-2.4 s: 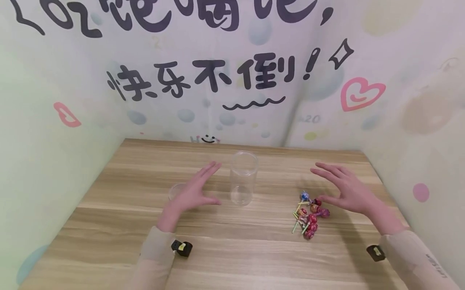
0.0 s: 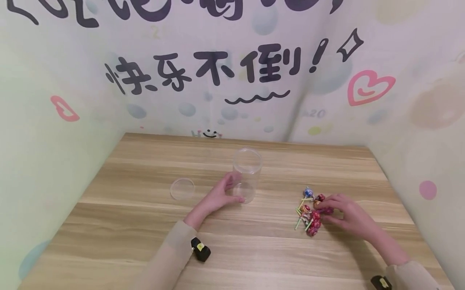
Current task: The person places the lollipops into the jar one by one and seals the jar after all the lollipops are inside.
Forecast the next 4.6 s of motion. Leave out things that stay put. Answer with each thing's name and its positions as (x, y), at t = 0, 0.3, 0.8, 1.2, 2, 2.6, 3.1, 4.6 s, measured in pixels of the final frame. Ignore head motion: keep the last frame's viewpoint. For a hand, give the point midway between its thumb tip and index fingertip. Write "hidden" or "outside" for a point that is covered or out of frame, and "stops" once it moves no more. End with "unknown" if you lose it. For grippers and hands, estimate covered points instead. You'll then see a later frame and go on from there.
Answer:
purple lollipop: (326, 211) (327, 211) (326, 211) (328, 205) (329, 197) (320, 181) (301, 164) (249, 162)
right hand: (319, 214) (320, 214) (322, 212) (323, 208) (331, 197) (322, 181) (306, 163) (254, 158)

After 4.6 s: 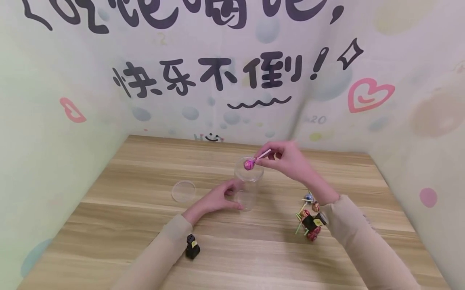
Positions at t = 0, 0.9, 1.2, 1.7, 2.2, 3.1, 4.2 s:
purple lollipop: (251, 164) (245, 171) (241, 202) stops
right hand: (255, 161) (249, 168) (249, 164) (252, 162) (272, 159) (318, 188) (301, 219)

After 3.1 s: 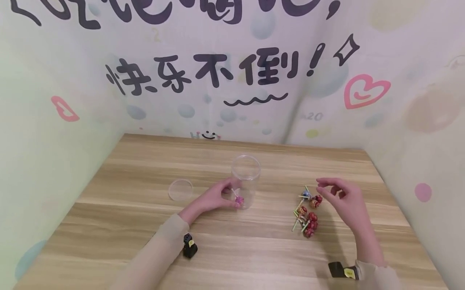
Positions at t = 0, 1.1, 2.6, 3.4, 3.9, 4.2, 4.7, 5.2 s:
red and orange lollipop: (303, 211) (304, 211) (298, 195) (293, 181) (282, 163) (266, 162) (248, 165) (242, 172)
right hand: (315, 185) (298, 216) (301, 201) (299, 185) (289, 165) (273, 161) (256, 162) (250, 165)

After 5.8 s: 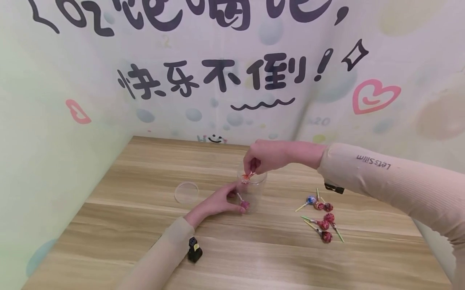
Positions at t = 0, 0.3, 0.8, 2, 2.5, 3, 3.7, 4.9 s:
red and orange lollipop: (246, 178) (249, 197) stops
right hand: (253, 173) (253, 171) (254, 172) (286, 159) (302, 171) (298, 188) (301, 201) (306, 201)

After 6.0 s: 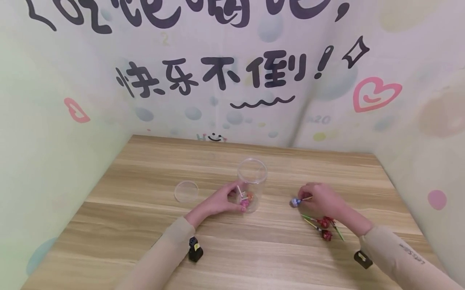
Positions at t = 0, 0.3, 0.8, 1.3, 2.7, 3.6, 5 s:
blue lollipop: (296, 202) (294, 203) (289, 201) (289, 187) (251, 162) (245, 178) (254, 203)
right hand: (299, 202) (298, 202) (293, 203) (294, 187) (259, 161) (253, 174) (259, 165)

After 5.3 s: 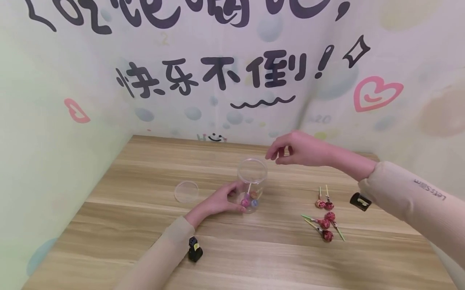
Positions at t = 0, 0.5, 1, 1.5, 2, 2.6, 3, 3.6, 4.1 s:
pink-red lollipop: (331, 217) (331, 217) (331, 217) (331, 217) (331, 217) (331, 217) (335, 217) (331, 191) (307, 163)
right hand: (271, 161) (298, 175) (320, 193) (338, 206) (335, 218) (333, 222) (338, 221) (334, 195) (312, 168)

